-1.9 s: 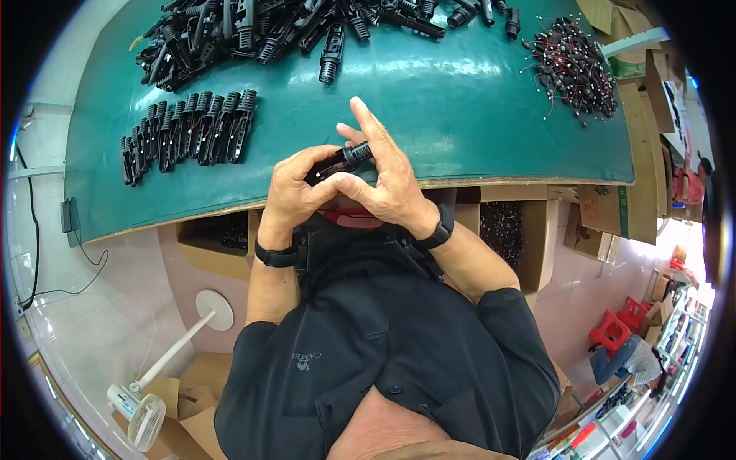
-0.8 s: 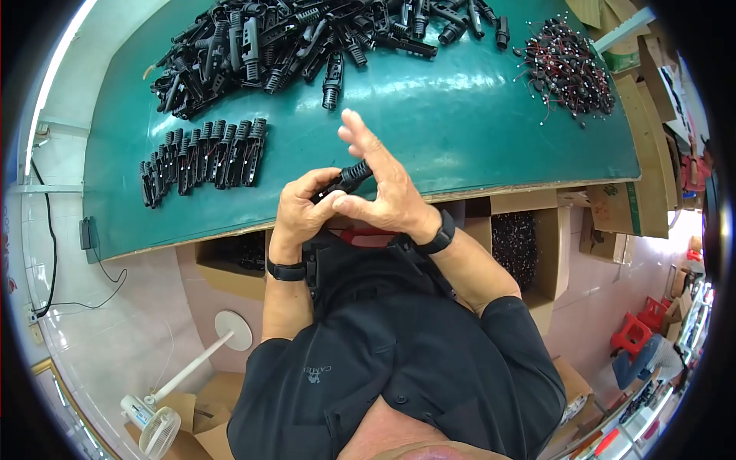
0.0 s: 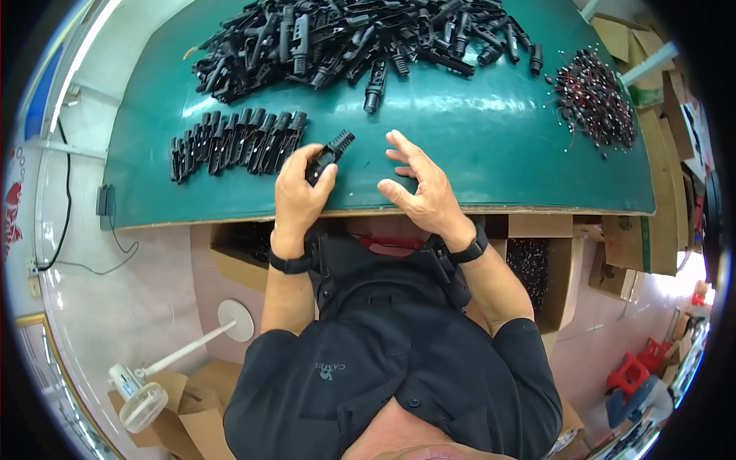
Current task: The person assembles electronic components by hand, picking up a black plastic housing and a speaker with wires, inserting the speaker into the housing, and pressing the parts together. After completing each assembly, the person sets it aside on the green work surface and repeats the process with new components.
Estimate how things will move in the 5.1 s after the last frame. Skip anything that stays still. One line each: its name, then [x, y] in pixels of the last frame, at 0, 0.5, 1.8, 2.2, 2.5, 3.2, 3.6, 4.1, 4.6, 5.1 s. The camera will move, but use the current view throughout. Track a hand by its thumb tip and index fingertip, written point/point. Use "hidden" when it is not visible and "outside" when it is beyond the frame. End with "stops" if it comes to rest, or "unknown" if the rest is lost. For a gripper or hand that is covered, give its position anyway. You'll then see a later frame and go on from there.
black plastic housing: [329, 156] [315, 157] [301, 145] stops
black plastic housing: [375, 85] [375, 85] [390, 176] [380, 171] [381, 172] [377, 171] [362, 170] [353, 179] stops
small round speaker with wires: hidden hidden hidden hidden [559, 97] [535, 112] [459, 147] [427, 172] [432, 173] [434, 185]
left hand: [332, 170]/[324, 150] [319, 172]/[307, 154] [387, 190]/[389, 159] [384, 186]/[375, 157] [385, 186]/[375, 157] [384, 186]/[372, 158] [373, 184]/[358, 158] [370, 187]/[357, 161] stops
right hand: [379, 187]/[395, 129] [357, 189]/[350, 157] [412, 174]/[405, 156] [551, 104]/[557, 94] [554, 107]/[557, 100] [531, 111]/[530, 102] [457, 151]/[450, 134] [421, 183]/[411, 156] [422, 186]/[417, 158] [424, 196]/[420, 170]

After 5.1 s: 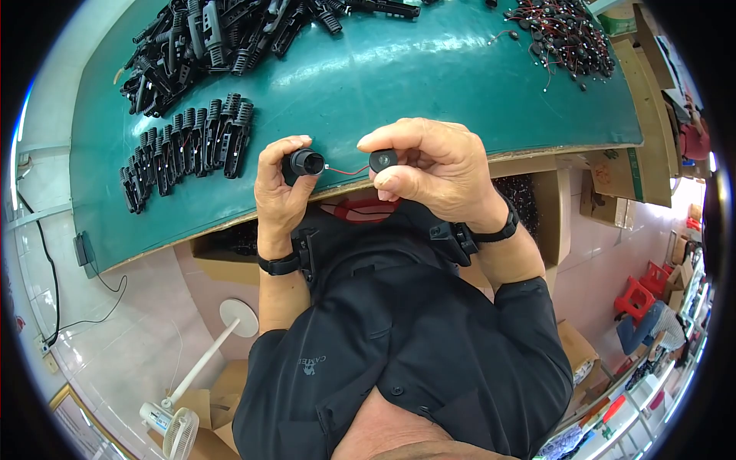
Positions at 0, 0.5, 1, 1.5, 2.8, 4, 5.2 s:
black plastic housing: [301, 164] [303, 166] [307, 165] [326, 159] [326, 157] [328, 163] [317, 159]
small round speaker with wires: [383, 160] [378, 156] [357, 147] [359, 135] [358, 135] hidden hidden
left hand: [321, 170]/[297, 144] [322, 170]/[299, 144] [326, 172]/[303, 145] [336, 178]/[314, 146] [335, 174]/[317, 148] [334, 175]/[322, 150] [326, 177]/[313, 153]
right hand: [373, 177]/[361, 146] [369, 174]/[357, 143] [350, 162]/[340, 136] [361, 145]/[351, 125] [361, 156]/[349, 122] [323, 175]/[335, 93] [318, 196]/[337, 94]

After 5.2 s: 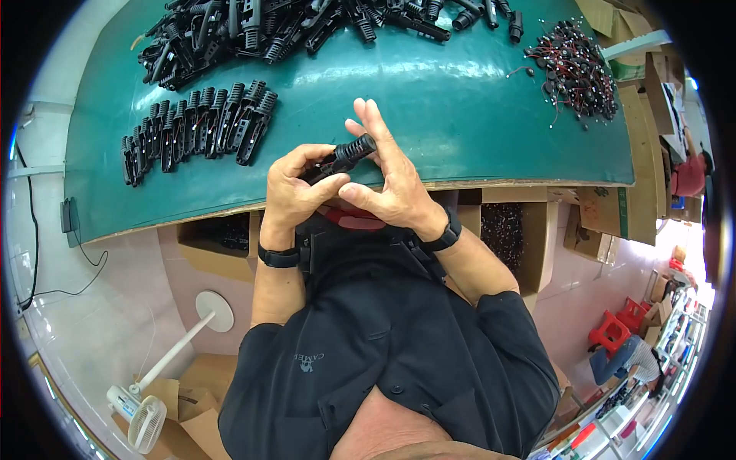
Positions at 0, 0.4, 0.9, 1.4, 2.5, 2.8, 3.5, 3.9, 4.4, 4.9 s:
black plastic housing: [339, 160] [338, 160] [293, 126] [267, 124] stops
black plastic housing: [419, 26] [419, 26] [419, 26] [419, 26] [419, 25] [422, 46] [381, 140] [332, 139] [329, 138] [327, 144]
small round speaker with wires: [530, 71] [530, 71] [530, 71] [530, 71] [530, 71] [530, 71] [530, 71] [530, 71] [504, 77] [421, 119]
left hand: [344, 178]/[334, 153] [348, 179]/[336, 152] [288, 147]/[277, 121] [271, 149]/[252, 128] [326, 155]/[316, 139] [328, 158]/[314, 136] [376, 150]/[360, 117] [323, 123]/[335, 111] [345, 145]/[329, 119] [339, 158]/[327, 125]
right hand: [340, 194]/[372, 101] [337, 194]/[370, 103] [350, 171]/[349, 124] [295, 159]/[277, 117] [443, 43]/[449, 26] [441, 59]/[443, 50] [417, 155]/[412, 124] [489, 83]/[495, 66] [503, 77]/[500, 71] [415, 128]/[406, 109]

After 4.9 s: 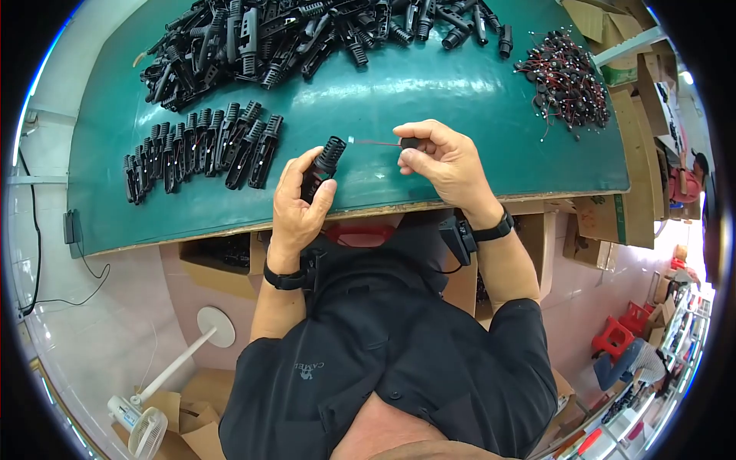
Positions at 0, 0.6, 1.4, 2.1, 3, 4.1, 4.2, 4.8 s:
black plastic housing: [322, 168] [324, 182] [330, 190] [341, 188] [343, 186] [343, 184] [345, 185] [345, 191]
small round speaker with wires: [409, 143] [423, 185] [395, 187] [391, 174] [376, 170] [373, 167] hidden hidden
left hand: [333, 182]/[321, 150] [340, 203]/[321, 160] [337, 203]/[330, 168] [349, 205]/[340, 172] [351, 204]/[340, 176] [349, 202]/[340, 176] [353, 203]/[343, 177] [355, 208]/[346, 183]
right hand: [404, 152]/[396, 134] [420, 190]/[403, 178] [390, 192]/[386, 188] [390, 184]/[381, 162] [380, 179]/[369, 163] [360, 201]/[374, 129] [350, 206]/[364, 128] [341, 213]/[352, 131]

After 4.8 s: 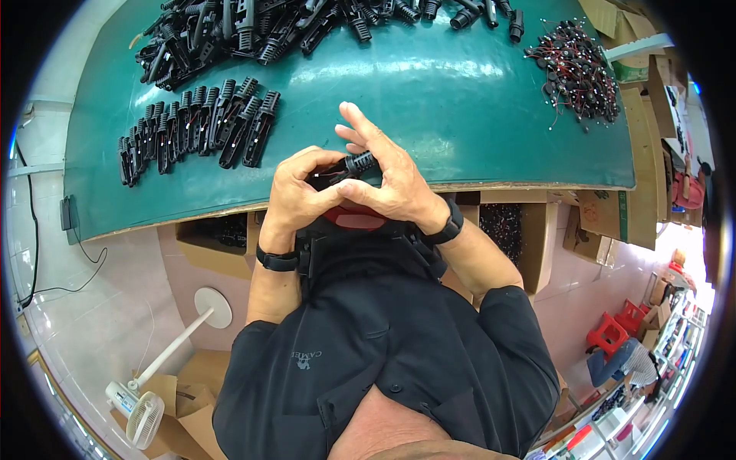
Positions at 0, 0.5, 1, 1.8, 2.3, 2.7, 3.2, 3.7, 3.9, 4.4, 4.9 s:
black plastic housing: [343, 170] [345, 171] [345, 183] [343, 178] [333, 167] [342, 176] [298, 128] [292, 119] [298, 121] [286, 115] [296, 115]
black plastic housing: [357, 21] [357, 21] [357, 21] [357, 21] [357, 21] [357, 21] [357, 21] [357, 21] [359, 17] [376, 98] [342, 154]
left hand: [353, 189]/[345, 163] [349, 189]/[339, 163] [349, 199]/[341, 170] [351, 197]/[340, 166] [335, 189]/[330, 158] [341, 196]/[336, 167] [306, 142]/[296, 115] [299, 144]/[292, 126] [309, 150]/[303, 129] [301, 147]/[291, 124] [331, 143]/[310, 124]
right hand: [338, 193]/[351, 107] [342, 197]/[367, 96] [340, 207]/[347, 114] [341, 207]/[361, 107] [345, 212]/[368, 103] [329, 209]/[341, 104] [359, 159]/[359, 115] [357, 62]/[355, 37] [356, 53]/[354, 42] [403, 141]/[396, 130] [375, 197]/[369, 187]

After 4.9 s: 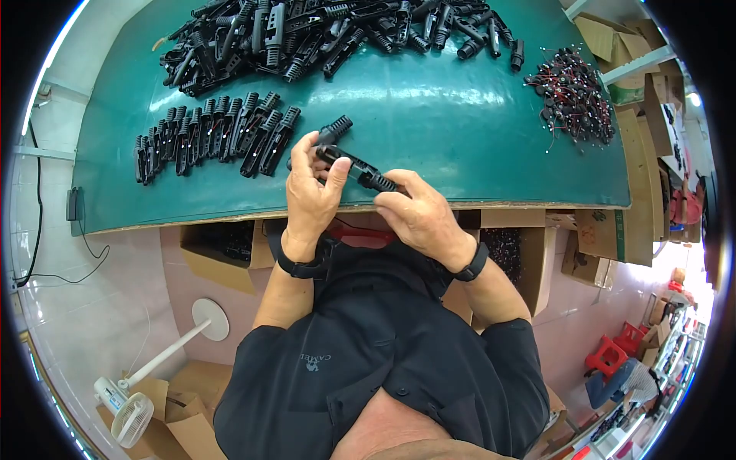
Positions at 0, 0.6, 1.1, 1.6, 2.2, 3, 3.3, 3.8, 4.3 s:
black plastic housing: [357, 169] [377, 172] [359, 167] [357, 164] [356, 163] [350, 173] [348, 176] stops
small round speaker with wires: hidden hidden [545, 110] [532, 118] [512, 126] [448, 179] [430, 183] stops
small round speaker with wires: hidden hidden hidden [519, 99] [476, 105] stops
left hand: [349, 158]/[329, 140] [371, 185]/[368, 158] [366, 178]/[356, 156] [366, 178]/[355, 156] [365, 177]/[353, 153] [362, 189]/[358, 156] [363, 189]/[360, 157] stops
right hand: [385, 210]/[381, 200] [421, 192]/[413, 171] [539, 113]/[543, 105] [528, 117]/[522, 107] [511, 123]/[501, 119] [453, 181]/[438, 172] [436, 184]/[422, 175] [425, 185]/[415, 176] [432, 184]/[422, 175]

